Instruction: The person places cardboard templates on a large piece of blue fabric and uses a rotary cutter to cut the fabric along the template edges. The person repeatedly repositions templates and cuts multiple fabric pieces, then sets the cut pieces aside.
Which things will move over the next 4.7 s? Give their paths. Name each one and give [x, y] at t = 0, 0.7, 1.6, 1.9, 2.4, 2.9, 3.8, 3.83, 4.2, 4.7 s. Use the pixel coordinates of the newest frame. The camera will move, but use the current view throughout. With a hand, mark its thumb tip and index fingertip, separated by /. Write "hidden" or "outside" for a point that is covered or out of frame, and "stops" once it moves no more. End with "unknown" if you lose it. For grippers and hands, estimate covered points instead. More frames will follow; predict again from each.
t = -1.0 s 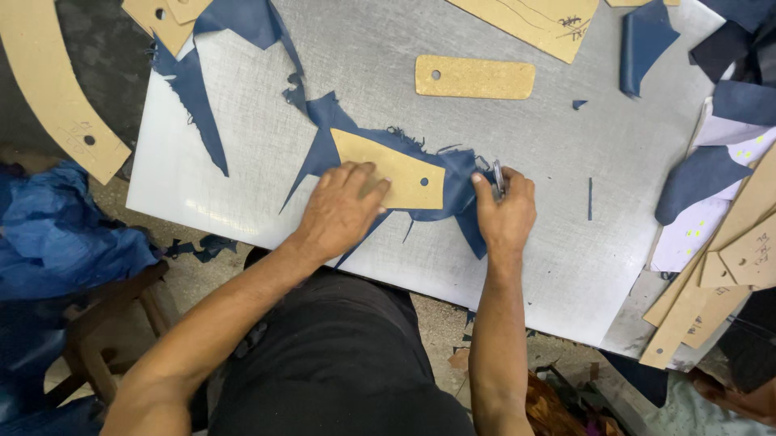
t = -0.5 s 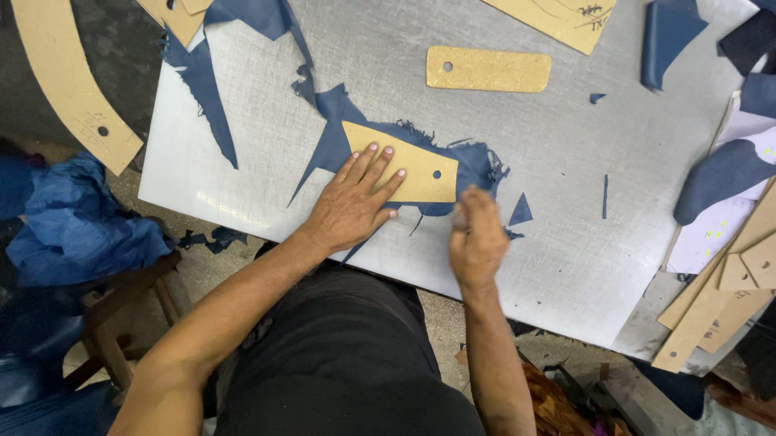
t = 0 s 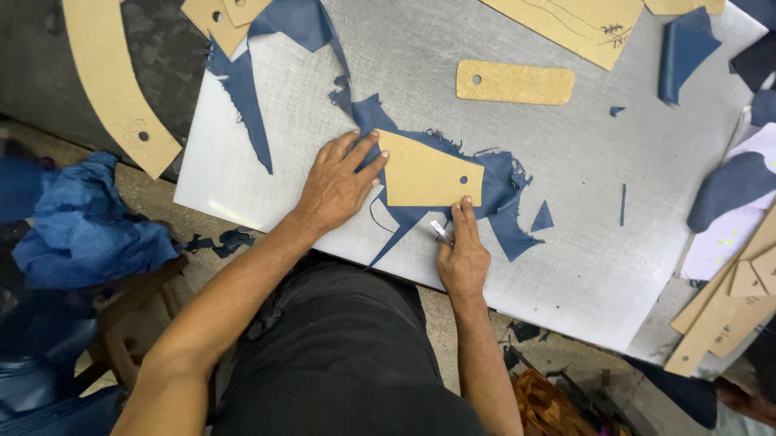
slim metal cutting knife: [441, 233] [448, 173] [494, 161] [519, 171] [474, 171] [425, 211] [397, 213] [393, 204] [395, 193] [484, 208]
left hand: [375, 183]/[383, 156] [419, 217]/[416, 170] [407, 193]/[415, 161] [391, 188]/[422, 160] [388, 189]/[456, 161] [433, 169]/[422, 157] [423, 171]/[441, 151] [420, 170]/[444, 151] [406, 163]/[444, 158] [382, 154]/[429, 138]
right hand: [454, 236]/[459, 208] [470, 193]/[468, 176] [508, 173]/[500, 161] [513, 185]/[517, 179] [470, 195]/[475, 187] [432, 228]/[434, 226] [412, 231]/[410, 224] [415, 228]/[412, 219] [416, 214]/[405, 198] [480, 211]/[484, 205]

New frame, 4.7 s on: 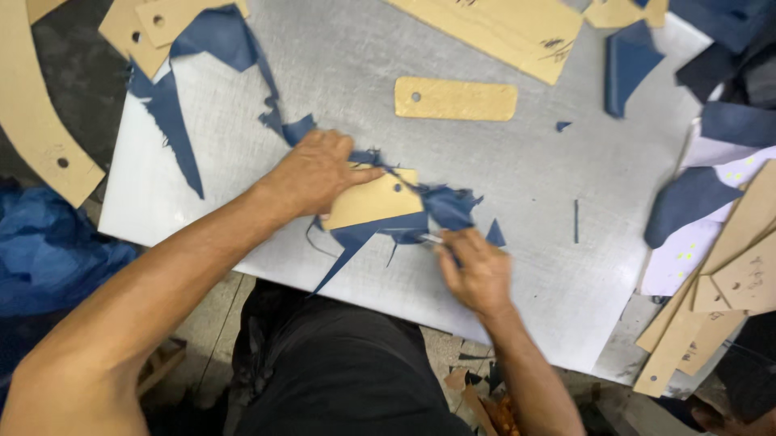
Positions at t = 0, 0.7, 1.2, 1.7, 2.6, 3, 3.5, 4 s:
tapered cardboard template: [367, 197] [334, 141] [334, 141] [334, 141] [334, 141] [334, 141] [413, 60] [372, 69]
slim metal cutting knife: [433, 240] [634, 119] [368, 259] [374, 255] [612, 149] [722, 100] [749, 105] [749, 105]
ragged blue fabric scrap: [446, 203] [444, 227] stops
tapered blue fabric cutout: [382, 225] [367, 218] [343, 220] [352, 221] [583, 4] outside stops
folded blue fabric piece: [629, 64] [631, 87] [396, 206] [368, 214] outside outside stops
left hand: [335, 187]/[382, 171] [333, 213]/[323, 195] [319, 195]/[317, 178] [340, 203]/[336, 186] unknown
right hand: [439, 243]/[443, 236] [611, 125]/[624, 142] [376, 248]/[388, 227] [373, 257]/[373, 215] unknown

